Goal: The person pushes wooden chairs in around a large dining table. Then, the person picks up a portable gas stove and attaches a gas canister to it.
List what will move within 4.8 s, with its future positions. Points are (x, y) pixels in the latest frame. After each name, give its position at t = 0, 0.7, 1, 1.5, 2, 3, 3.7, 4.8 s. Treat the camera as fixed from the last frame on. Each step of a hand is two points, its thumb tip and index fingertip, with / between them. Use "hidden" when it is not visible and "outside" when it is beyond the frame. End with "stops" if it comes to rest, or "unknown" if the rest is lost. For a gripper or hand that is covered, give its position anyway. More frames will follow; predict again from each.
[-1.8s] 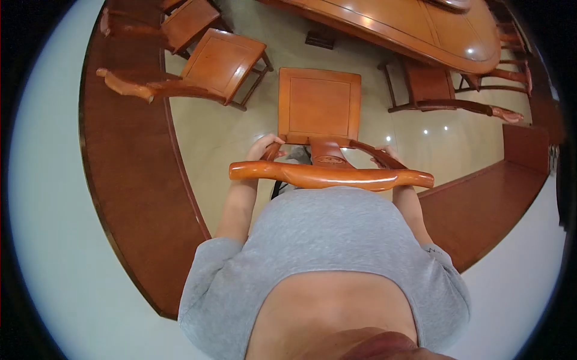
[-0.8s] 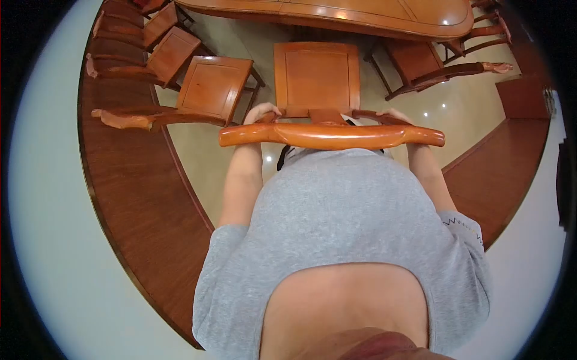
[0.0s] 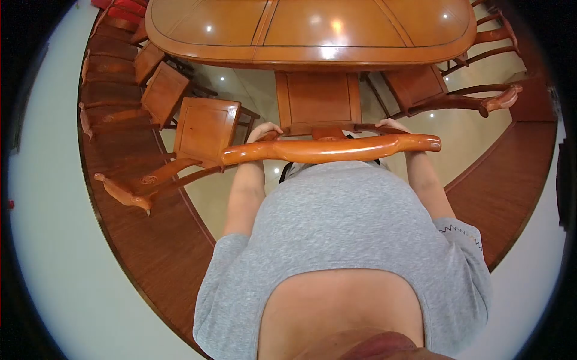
wooden dining chair: (200, 139) (200, 139) (200, 139) (200, 139) (200, 139) (200, 139) (190, 145) (205, 137)
left hand: (275, 128)/(278, 132) (274, 128)/(278, 129) (276, 129)/(280, 131) (270, 126)/(274, 130) (254, 200)/(256, 201) (203, 242)/(206, 241) (158, 229)/(162, 227) (126, 153)/(131, 157)
right hand: (383, 128)/(381, 127) (388, 123)/(378, 120) (387, 120)/(378, 117) (376, 117)/(372, 112) (376, 133)/(373, 137) (168, 196)/(177, 187) (128, 207)/(139, 201) (146, 175)/(148, 172)

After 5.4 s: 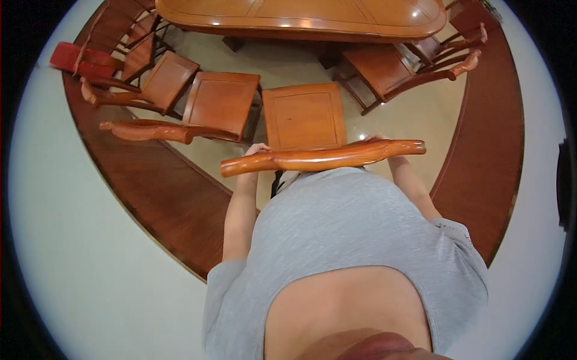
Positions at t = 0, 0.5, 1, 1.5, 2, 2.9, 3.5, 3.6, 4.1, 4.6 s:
wooden dining chair: (305, 130) (297, 110) (301, 89) (301, 81) (302, 81) (297, 86) (300, 81) stops
wooden dining chair: (215, 113) (215, 113) (215, 113) (215, 113) (215, 113) (215, 113) (215, 113) (215, 113) (215, 113) (166, 94)
left hand: (262, 146)/(266, 149) (255, 126)/(257, 130) (260, 82)/(262, 86) (263, 58)/(263, 61) (262, 51)/(263, 53) (247, 111)/(251, 116) (189, 158)/(195, 156) (172, 151)/(178, 148) (129, 143)/(135, 136) (121, 125)/(122, 132)
right hand: (371, 134)/(364, 138) (360, 114)/(355, 117) (361, 84)/(355, 83) (359, 63)/(354, 63) (350, 57)/(350, 60) (346, 68)/(340, 71) (357, 73)/(349, 77) (359, 74)/(352, 78) (357, 83)/(350, 90) (269, 118)/(272, 121)

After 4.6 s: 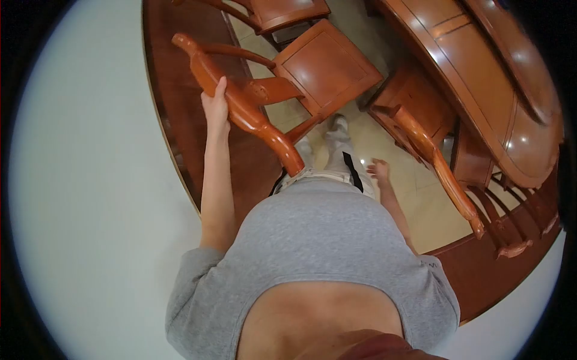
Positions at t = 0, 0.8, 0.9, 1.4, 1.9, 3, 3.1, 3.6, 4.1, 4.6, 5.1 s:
wooden dining chair: (311, 79) (297, 96) (297, 97) (278, 98) (258, 97) (267, 71) (267, 66) (269, 46) (289, 0) (284, 22) (243, 45)
left hand: (226, 79)/(221, 80) (223, 83)/(216, 87) (225, 82)/(218, 85) (221, 82)/(213, 86) (219, 79)/(210, 81) (212, 72)/(215, 70) (203, 63)/(211, 60) (186, 30)/(205, 31) outside (235, 14)/(242, 20) (216, 30)/(222, 32)
right hand: (375, 158)/(374, 159) (314, 143)/(313, 146) (299, 143)/(299, 146) (267, 140)/(278, 130) (258, 148)/(277, 131) (252, 136)/(262, 123) (253, 132)/(266, 120) (267, 121)/(279, 108) (294, 67)/(306, 55) (278, 72)/(291, 65) (241, 106)/(249, 93)

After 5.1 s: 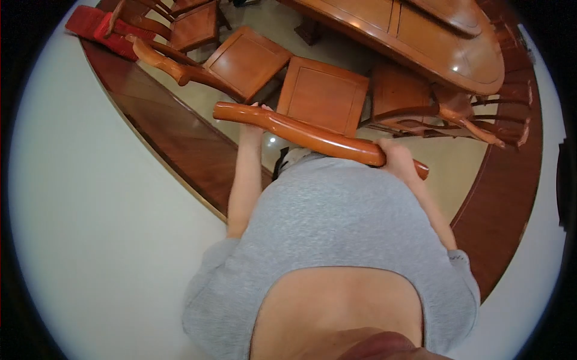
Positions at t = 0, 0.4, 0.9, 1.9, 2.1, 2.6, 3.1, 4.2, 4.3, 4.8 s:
wooden dining chair: (320, 108) (326, 90) (338, 60) (342, 48) (343, 49) (344, 51) (337, 70) (354, 130) (354, 135) (344, 154)
left hand: (249, 105)/(255, 105) (257, 92)/(266, 95) (268, 61)/(275, 64) (270, 50)/(279, 54) (270, 51)/(280, 55) (263, 51)/(276, 50) (255, 87)/(274, 80) (240, 151)/(257, 143) (237, 154)/(255, 145) (221, 171)/(236, 160)
right hand: (376, 163)/(377, 148) (384, 145)/(379, 129) (393, 106)/(388, 90) (390, 89)/(384, 76) (390, 92)/(384, 79) (387, 96)/(386, 86) (369, 138)/(371, 127) (360, 212)/(364, 194) (358, 216)/(363, 198) (351, 225)/(353, 207)

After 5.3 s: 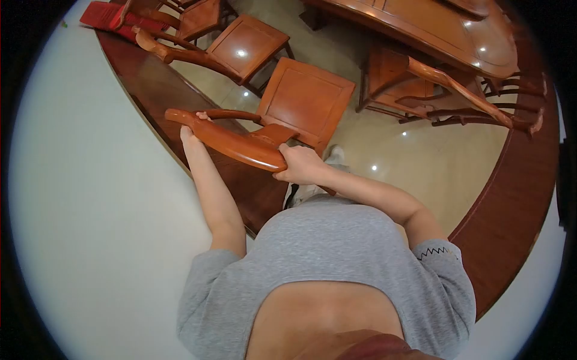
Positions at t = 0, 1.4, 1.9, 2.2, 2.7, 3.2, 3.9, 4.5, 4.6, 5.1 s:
wooden dining chair: (398, 85) (398, 85) (406, 83) (406, 83) (405, 102) (401, 98) (406, 106) (396, 136) (397, 139) (381, 166)
left hand: (185, 117)/(199, 113) (181, 131)/(182, 132) (391, 45)/(378, 44) (438, 70)/(425, 65) (427, 128)/(418, 125) (420, 145)/(415, 147) (421, 168)/(423, 168) (388, 217)/(390, 215) (393, 217)/(392, 216) (372, 253)/(368, 250)
right hand: (278, 176)/(286, 156) (410, 88)/(419, 79) (463, 77)/(465, 86) (466, 88)/(466, 99) (458, 143)/(459, 146) (453, 156)/(455, 158) (466, 206)/(475, 185) (440, 248)/(443, 237) (442, 249)/(446, 238) (423, 282)/(429, 269)

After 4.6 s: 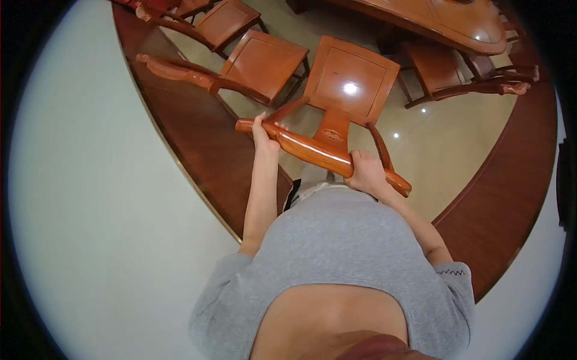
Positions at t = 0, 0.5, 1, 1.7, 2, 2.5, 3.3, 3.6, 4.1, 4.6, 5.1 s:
wooden dining chair: (440, 74) (440, 74) (440, 74) (440, 74) (440, 74) (440, 74) (440, 74) (440, 74) (440, 74) (512, 68) (505, 75)
wooden dining chair: (346, 97) (306, 148) (303, 145) (321, 134) (352, 133) (318, 114) stops
left hand: (263, 114)/(270, 119) (232, 144)/(235, 148) (232, 129)/(234, 130) (238, 115)/(241, 116) (247, 108)/(248, 111) (358, 103)/(322, 95) (491, 80)/(477, 84) (490, 66)/(485, 77) (496, 76)/(496, 80) (501, 80)/(500, 80) (492, 83)/(494, 87)
right hand: (348, 176)/(353, 160) (313, 214)/(321, 196) (314, 199)/(325, 183) (321, 183)/(333, 168) (331, 184)/(343, 166) (454, 191)/(452, 181) (493, 121)/(491, 120) (507, 95)/(506, 95) (514, 76)/(516, 77) (519, 76)/(520, 77) (521, 83)/(520, 86)

